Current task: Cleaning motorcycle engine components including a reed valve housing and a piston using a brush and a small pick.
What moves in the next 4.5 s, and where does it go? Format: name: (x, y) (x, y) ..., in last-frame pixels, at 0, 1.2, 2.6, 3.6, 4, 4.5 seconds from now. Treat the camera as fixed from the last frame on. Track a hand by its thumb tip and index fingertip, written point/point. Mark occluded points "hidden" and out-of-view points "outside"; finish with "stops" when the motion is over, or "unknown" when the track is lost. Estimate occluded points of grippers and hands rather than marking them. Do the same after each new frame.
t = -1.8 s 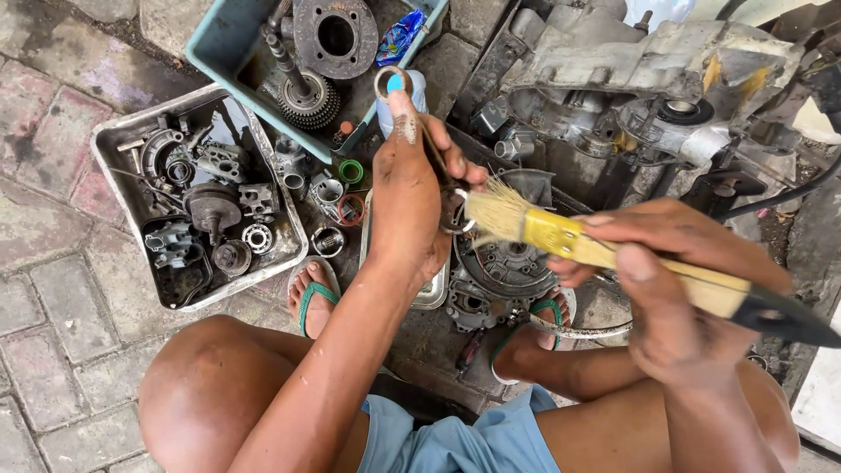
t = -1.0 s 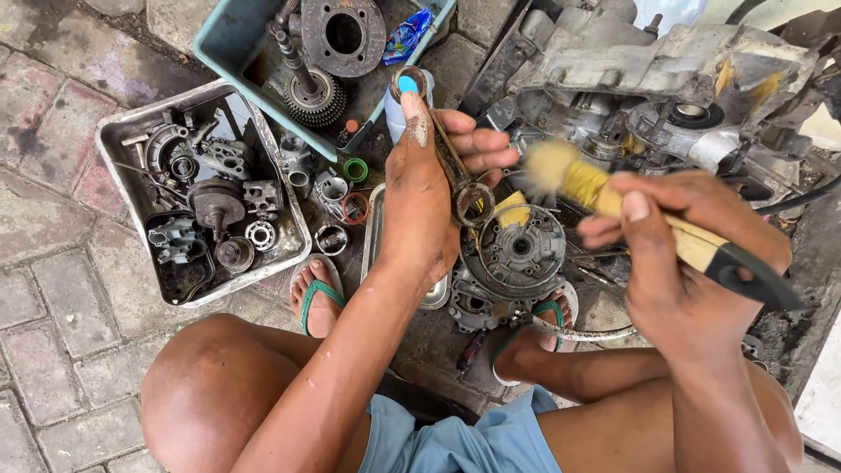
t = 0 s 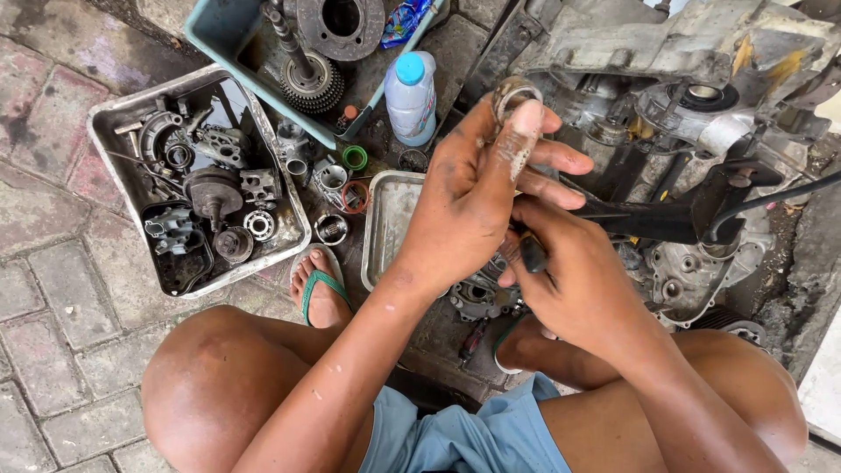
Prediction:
yellow-handled paintbrush: (531, 250) (408, 229) (417, 256) stops
metal connecting rod: (514, 129) (402, 202) (412, 246) stops
metal piston: (330, 229) (330, 229) (330, 229) (338, 200) (343, 185) (649, 11)
green-handled pick screwdriver: hidden hidden hidden (390, 196) (396, 189) outside
left hand: (526, 113)/(552, 133) (401, 215)/(396, 202) (381, 226)/(372, 217) (352, 238)/(333, 221) (357, 181)/(336, 173) (641, 125)/outside
right hand: (512, 239)/(506, 248) (407, 236)/(407, 242) (415, 170)/(414, 167) (400, 208)/(404, 204) (410, 200)/(411, 197) outside

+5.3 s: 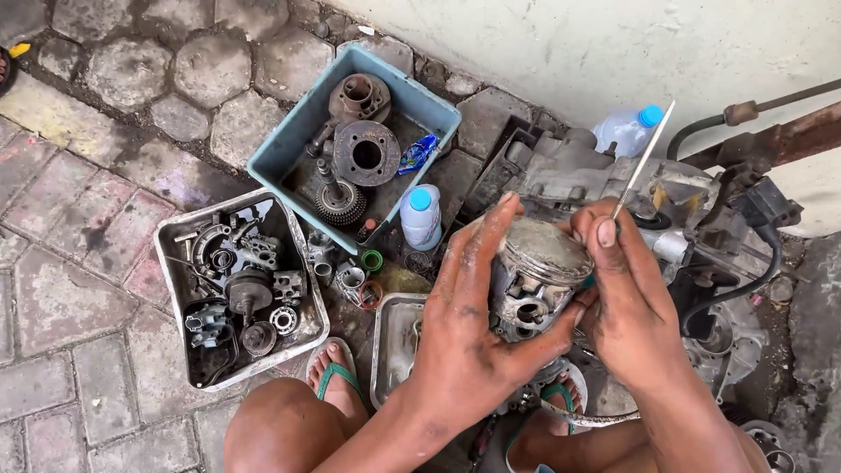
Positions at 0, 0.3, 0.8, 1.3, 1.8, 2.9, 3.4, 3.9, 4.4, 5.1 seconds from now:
metal piston: (536, 279) (551, 274) (578, 274) (525, 283) (511, 289) (494, 331) (497, 232) (510, 244) (463, 231) (445, 224)
green-handled pick screwdriver: (615, 217) (635, 218) (663, 224) (639, 242) (618, 252) (607, 347) (608, 236) (569, 249) (580, 308) (541, 295)
left hand: (571, 310)/(511, 202) (584, 314)/(526, 202) (559, 294)/(540, 194) (475, 255)/(559, 236) (456, 250)/(552, 265) (437, 270)/(532, 282) (472, 246)/(476, 189) (502, 233)/(506, 195) (487, 237)/(459, 187) (477, 246)/(434, 193)
right hand: (602, 224)/(581, 245) (623, 227)/(599, 248) (652, 227)/(619, 250) (568, 282)/(620, 275) (548, 284)/(605, 289) (530, 381)/(568, 348) (557, 254)/(592, 270) (545, 261)/(565, 285) (584, 331)/(548, 285) (555, 327)/(517, 271)

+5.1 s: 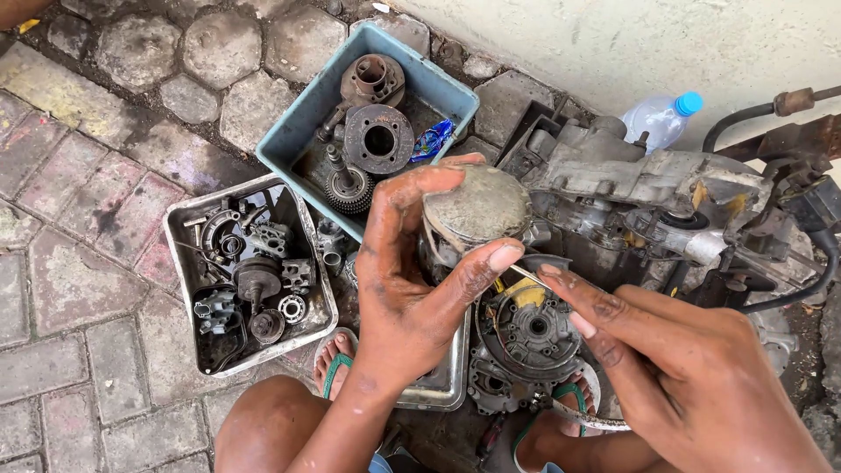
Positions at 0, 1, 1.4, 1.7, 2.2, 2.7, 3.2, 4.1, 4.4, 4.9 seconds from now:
metal piston: (474, 223) (469, 228) (486, 224) (492, 230) (492, 227) (519, 263) (523, 276) (516, 282) (509, 253) (521, 273)
green-handled pick screwdriver: (572, 300) (575, 293) (559, 300) (606, 314) (594, 318) (587, 328) (592, 341) (591, 349) (589, 341) (602, 333)
left hand: (507, 248)/(458, 185) (503, 256)/(456, 197) (490, 233)/(472, 184) (495, 238)/(476, 195) (499, 243)/(474, 194) (534, 261)/(529, 225) (534, 249)/(540, 229) (517, 267)/(534, 242) (513, 241)/(525, 214) (534, 270)/(535, 233)
right hand: (587, 336)/(545, 272) (576, 306)/(536, 270) (563, 319)/(522, 286) (611, 332)/(564, 280) (607, 346)/(569, 288) (618, 363)/(561, 304) (631, 377)/(575, 313) (599, 368)/(535, 324) (598, 366)/(538, 323) (619, 368)/(563, 308)

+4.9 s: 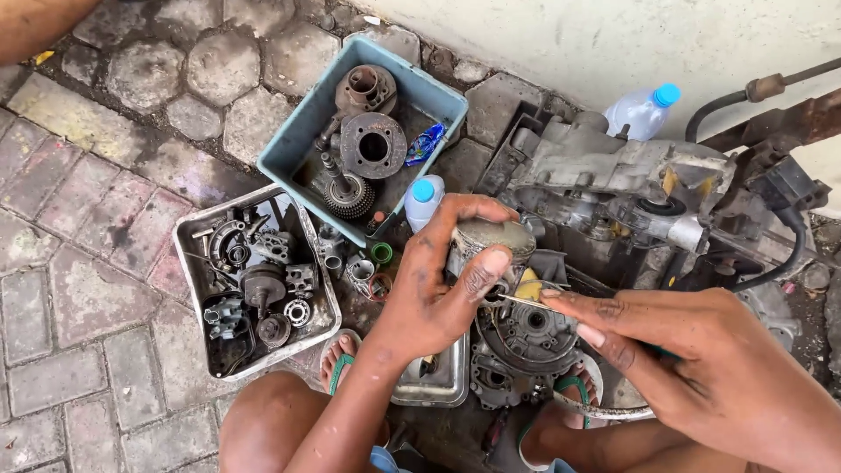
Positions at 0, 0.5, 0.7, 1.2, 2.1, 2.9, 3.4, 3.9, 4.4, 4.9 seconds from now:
metal piston: (490, 258) (478, 241) (472, 236) (480, 243) (495, 249) (481, 258) (485, 263) (475, 254) (472, 245) (464, 250)
green-handled pick screwdriver: (578, 315) (578, 304) (575, 303) (585, 313) (590, 315) (568, 336) (575, 358) (547, 331) (571, 308) (554, 302)
left hand: (497, 253)/(504, 222) (504, 244)/(492, 207) (501, 240)/(487, 197) (512, 252)/(497, 203) (520, 259)/(514, 214) (498, 264)/(504, 216) (523, 300)/(504, 228) (506, 275)/(491, 218) (453, 207)/(483, 203) (425, 199)/(479, 198)
right hand: (596, 347)/(542, 293) (598, 338)/(553, 277) (593, 338)/(554, 271) (612, 341)/(574, 282) (599, 339)/(550, 286) (610, 359)/(555, 301) (597, 404)/(552, 328) (563, 350)/(522, 304) (579, 327)/(547, 287) (560, 321)/(527, 275)

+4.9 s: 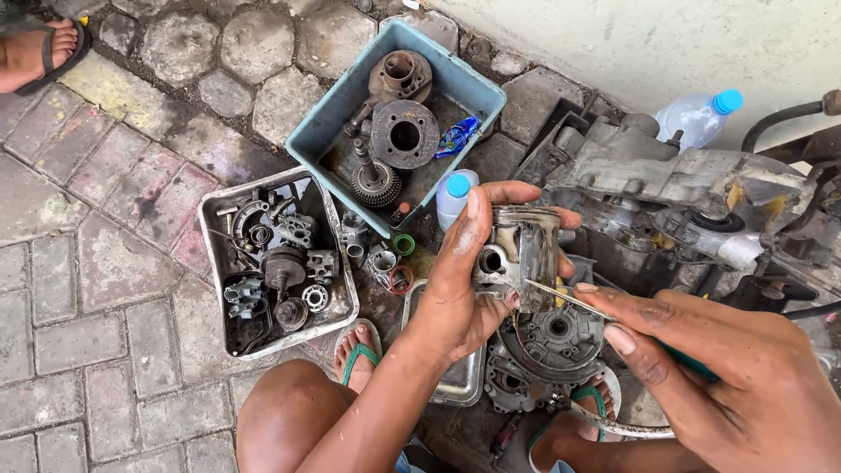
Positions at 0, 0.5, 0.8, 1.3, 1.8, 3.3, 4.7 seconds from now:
metal piston: (515, 255) (506, 230) (510, 231) (470, 225) (461, 214) (505, 216) (571, 277)
green-handled pick screwdriver: (611, 319) (596, 296) (596, 289) (570, 288) (521, 286) hidden (650, 288)
left hand: (479, 197)/(534, 200) (506, 215)/(509, 188) (523, 258)/(508, 185) (447, 211)/(475, 202) (434, 202)/(474, 200) (483, 198)/(517, 197) (448, 262)/(598, 306)
right hand: (618, 340)/(581, 287) (596, 321)/(574, 260) (593, 302)/(570, 248) (562, 319)/(535, 272) (544, 313)/(510, 271) (564, 312)/(512, 286) (586, 346)/(607, 221)

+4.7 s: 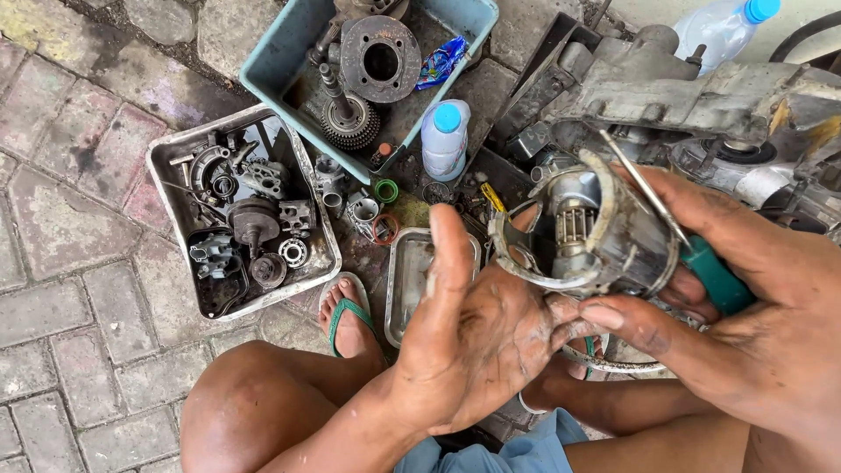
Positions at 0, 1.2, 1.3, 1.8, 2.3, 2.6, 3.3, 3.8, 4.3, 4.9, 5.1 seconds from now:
metal piston: (591, 231) (612, 249) (621, 257) (645, 267) (621, 247) (632, 243) (622, 236) (625, 268) (621, 273) (631, 283) (636, 279)
green-handled pick screwdriver: (683, 240) (712, 262) (720, 264) (728, 264) (699, 263) (696, 247) (707, 248) (709, 265) (707, 280) (716, 290) (715, 288)
left hand: (441, 219)/(627, 266) (606, 351)/(612, 224) (609, 354)/(611, 228) (638, 381)/(629, 253) (617, 326)/(579, 240) (636, 336)/(583, 236) (629, 315)/(584, 226) (636, 340)/(601, 240) (627, 348)/(597, 244) (638, 360)/(609, 245) (642, 360)/(616, 246)
right hand: (603, 309)/(631, 160) (621, 332)/(656, 189) (621, 339)/(657, 206) (658, 334)/(655, 228) (646, 320)/(631, 207) (653, 314)/(633, 196) (648, 297)/(640, 207) (639, 323)/(654, 199) (639, 331)/(665, 213) (647, 341)/(669, 212) (652, 338)/(671, 214)

